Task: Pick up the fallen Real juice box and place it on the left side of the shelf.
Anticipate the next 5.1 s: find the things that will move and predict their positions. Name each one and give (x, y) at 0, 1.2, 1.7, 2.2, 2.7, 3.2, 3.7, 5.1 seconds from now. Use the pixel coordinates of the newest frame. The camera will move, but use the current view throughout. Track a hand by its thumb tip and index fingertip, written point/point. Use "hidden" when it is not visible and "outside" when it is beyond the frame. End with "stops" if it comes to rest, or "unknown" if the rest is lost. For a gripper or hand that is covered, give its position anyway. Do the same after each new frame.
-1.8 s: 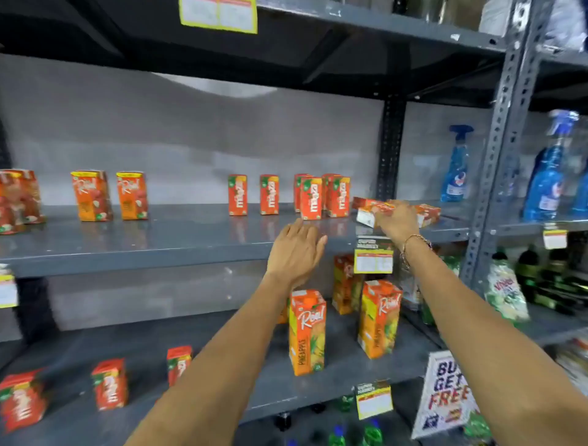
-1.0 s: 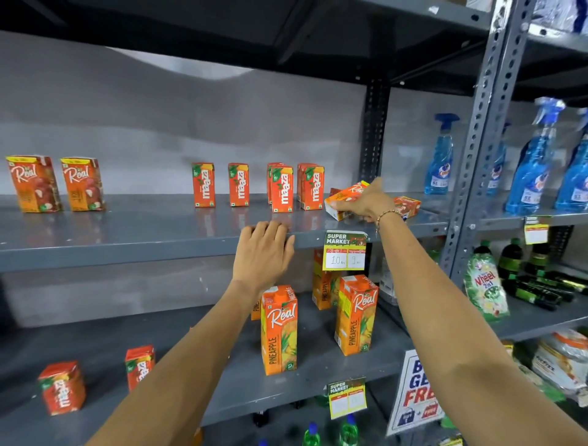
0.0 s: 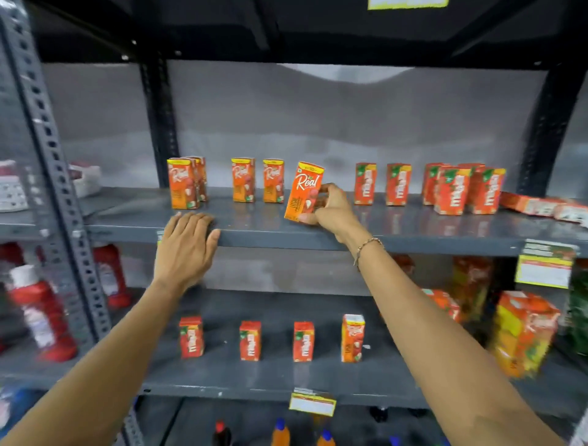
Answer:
small orange Real juice box: (304, 192) (216, 185) stops
small orange Real juice box: outside outside outside outside outside (513, 198) (332, 187) (254, 186)
left hand: (214, 229)/(205, 227) (171, 218)/(179, 229) (378, 239)/(370, 239) (494, 246)/(475, 239) (494, 243)/(473, 234) (441, 236)/(425, 233) (244, 226)/(237, 227) (225, 226)/(224, 225)
right hand: (295, 219)/(311, 194) (283, 191)/(281, 187) (470, 208)/(464, 202) outside outside (508, 228)/(516, 204) (322, 219)/(336, 189) (307, 201)/(310, 186)

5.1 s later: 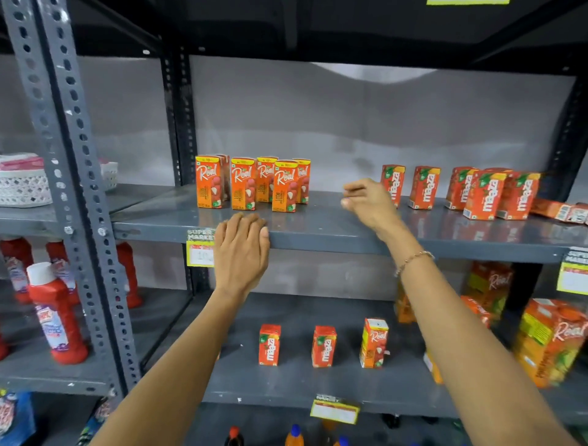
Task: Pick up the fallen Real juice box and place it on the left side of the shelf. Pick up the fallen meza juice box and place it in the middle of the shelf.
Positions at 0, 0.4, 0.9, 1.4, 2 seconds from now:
small red Maaza juice box: (580, 213) (580, 213) (580, 213) outside (584, 207)
left hand: (261, 226)/(257, 225) (425, 244)/(410, 239) (504, 247)/(488, 238) (506, 247)/(487, 237) (461, 242)/(439, 236)
right hand: (343, 202)/(345, 187) (550, 205)/(548, 197) outside outside (581, 230)/outside

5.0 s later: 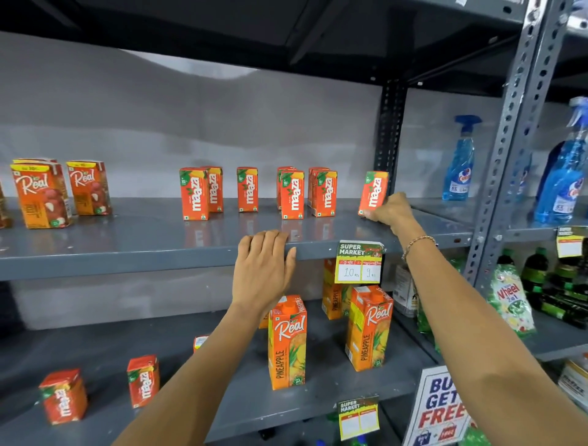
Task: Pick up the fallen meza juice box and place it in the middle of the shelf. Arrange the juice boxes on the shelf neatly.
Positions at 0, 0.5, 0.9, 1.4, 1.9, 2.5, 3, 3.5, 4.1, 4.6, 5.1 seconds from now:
small orange Real juice box: (3, 207) (3, 207) (3, 207) (3, 207) (3, 207) (3, 207) (3, 207) (3, 207) outside (22, 190) (22, 191)
small orange Real juice box: (41, 195) (41, 195) (41, 195) (41, 195) (41, 195) (41, 195) (41, 195) (41, 195) (35, 192) (65, 190) (62, 191)
small red Maaza juice box: (194, 193) (194, 193) (194, 193) (194, 193) (195, 190) (209, 191) (207, 192) stops
small red Maaza juice box: (373, 194) (285, 205) (238, 195) (239, 193) (239, 190) (246, 192) stops
left hand: (291, 250)/(278, 241) (188, 249)/(181, 245) (156, 253)/(149, 251) (172, 210)/(158, 206) (215, 204)/(184, 196) (224, 208)/(195, 193) (223, 209)/(194, 195) (96, 207)/(90, 212) outside (21, 216)/outside (30, 215)/outside
right hand: (359, 213)/(385, 202) (272, 234)/(285, 216) (232, 219)/(247, 209) (222, 210)/(249, 197) (222, 209)/(249, 192) (233, 211)/(257, 191) (232, 211)/(256, 193) (172, 213)/(188, 216) outside/(68, 191) (41, 212)/(88, 195) (43, 212)/(89, 194)

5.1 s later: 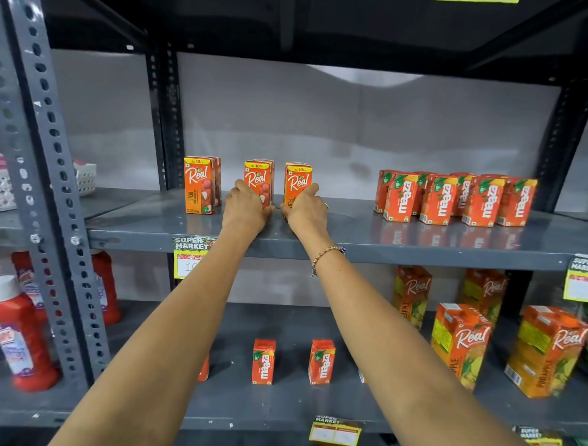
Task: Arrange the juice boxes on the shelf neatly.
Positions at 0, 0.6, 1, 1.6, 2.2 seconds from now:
left hand: (272, 206)/(243, 186) (272, 207)/(245, 185) (288, 199)/(276, 180) (308, 210)/(279, 187) (309, 210)/(280, 187)
right hand: (279, 204)/(308, 191) (278, 204)/(307, 192) (385, 213)/(396, 216) (383, 209)/(415, 196) (405, 207)/(432, 203)

